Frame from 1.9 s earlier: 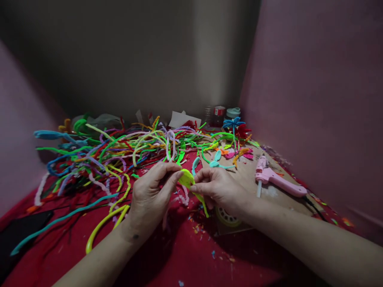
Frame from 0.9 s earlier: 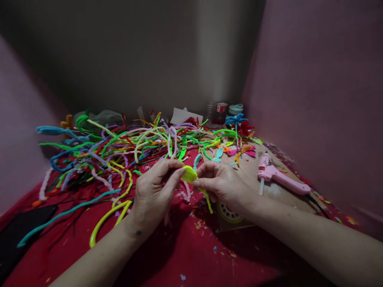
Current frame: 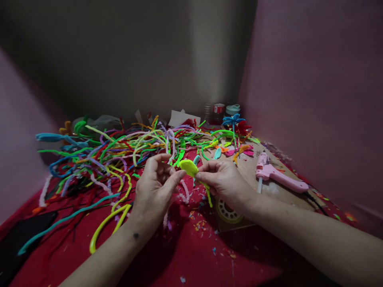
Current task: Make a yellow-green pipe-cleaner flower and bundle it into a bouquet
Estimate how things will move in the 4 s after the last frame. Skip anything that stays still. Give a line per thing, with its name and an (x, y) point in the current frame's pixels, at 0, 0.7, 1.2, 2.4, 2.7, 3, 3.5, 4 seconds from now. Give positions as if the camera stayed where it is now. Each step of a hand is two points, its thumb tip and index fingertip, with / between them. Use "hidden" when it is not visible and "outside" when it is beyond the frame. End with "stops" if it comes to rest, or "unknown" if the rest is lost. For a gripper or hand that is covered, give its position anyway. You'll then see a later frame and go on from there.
wide yellow-green pipe-cleaner petal: (189, 168) (185, 172) (189, 172) (189, 183) (188, 191) (190, 195) (191, 196) (190, 174)
left hand: (185, 170)/(174, 160) (192, 180)/(191, 179) (191, 182)/(192, 180) (193, 183)/(192, 178) (187, 190)/(195, 181) (185, 196)/(195, 185) (181, 194)/(199, 184) (186, 186)/(189, 170)
right hand: (194, 176)/(199, 179) (192, 179)/(192, 184) (193, 180)/(194, 180) (199, 181)/(197, 181) (200, 183)/(196, 181) (199, 186)/(193, 183) (199, 187)/(191, 185) (195, 177)/(196, 177)

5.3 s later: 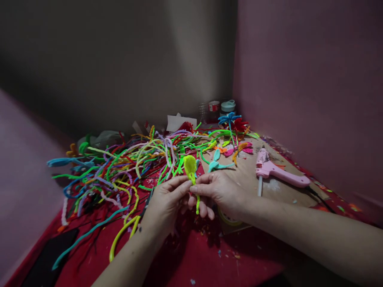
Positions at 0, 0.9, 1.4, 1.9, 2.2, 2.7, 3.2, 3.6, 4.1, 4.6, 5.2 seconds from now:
wide yellow-green pipe-cleaner petal: (190, 168) (182, 167) (184, 172) stops
narrow yellow-green pipe-cleaner petal: (212, 144) (212, 144) (212, 144) hidden hidden hidden (214, 143) (213, 144) (199, 165) (208, 178) (207, 178)
left hand: (195, 184)/(194, 186) (176, 172)/(175, 174) (174, 171)/(173, 174) (213, 182)/(210, 192) (214, 188)/(211, 198) (214, 189)/(211, 198) (211, 184)/(209, 195) (207, 180)/(205, 189) (207, 182)/(203, 184) (214, 184)/(212, 190) (213, 185)/(212, 194)
right hand: (185, 189)/(192, 198) (185, 208)/(195, 210) (191, 179)/(206, 188) (211, 151)/(202, 146) (212, 151)/(212, 147) (213, 146)/(212, 145) (216, 143)/(212, 143) (215, 144)/(212, 145) (210, 175)/(202, 175) (205, 170)/(202, 172) (285, 174)/(276, 151)

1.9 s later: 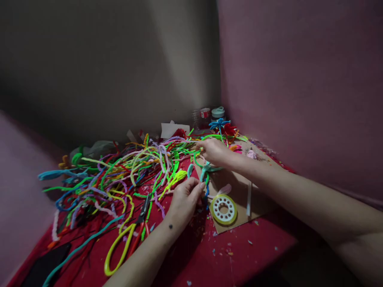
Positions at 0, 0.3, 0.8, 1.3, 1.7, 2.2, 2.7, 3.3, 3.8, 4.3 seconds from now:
narrow yellow-green pipe-cleaner petal: hidden hidden hidden (207, 148) (205, 148) (192, 169) (200, 180) (200, 181) (196, 178) (165, 175)
pink hot glue gun: (252, 155) (252, 155) (252, 155) (252, 155) (252, 155) (252, 155) (252, 155) (257, 169) (260, 164) (189, 154)
left hand: (206, 184)/(204, 194) (207, 189)/(205, 199) (207, 191)/(205, 200) (204, 186)/(202, 197) (200, 182)/(199, 191) (199, 184)/(196, 186) (207, 186)/(205, 192) (206, 187)/(205, 196) (202, 185)/(201, 189) (175, 182)/(177, 182)
right hand: (204, 155)/(196, 151) (205, 155)/(205, 151) (206, 151)/(205, 150) (209, 148)/(205, 148) (207, 149)/(205, 150) (202, 178)/(195, 179) (197, 173)/(194, 175) (271, 172)/(262, 152) (263, 171)/(257, 155) (195, 165)/(190, 173)

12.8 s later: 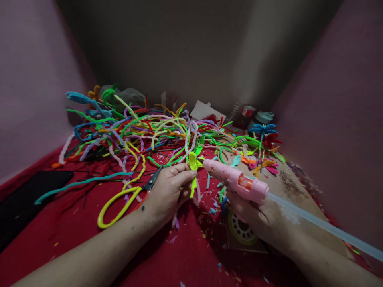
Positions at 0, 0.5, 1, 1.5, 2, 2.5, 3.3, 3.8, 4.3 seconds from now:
left hand: (199, 173)/(197, 176) (201, 173)/(198, 178) (199, 172)/(196, 178) (199, 172)/(190, 180) (198, 171)/(190, 180) (199, 172)/(193, 180) stops
right hand: (225, 188)/(209, 164) (226, 195)/(217, 166) (227, 192)/(217, 164) (226, 193)/(212, 165) (226, 194)/(213, 164) (228, 195)/(216, 167) (228, 199)/(215, 168) (229, 199)/(217, 172) (229, 199)/(218, 166)

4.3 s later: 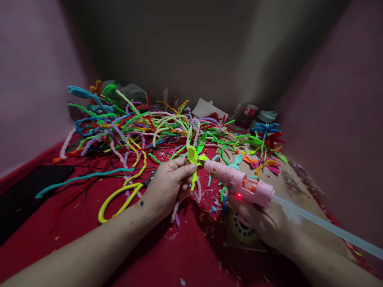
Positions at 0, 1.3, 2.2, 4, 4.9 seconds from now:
pink hot glue gun: (241, 183) (241, 185) (244, 182) (250, 183) (247, 183)
left hand: (199, 166)/(194, 174) (199, 164)/(195, 172) (200, 167)/(195, 174) (204, 171)/(202, 175) (201, 168)/(197, 175)

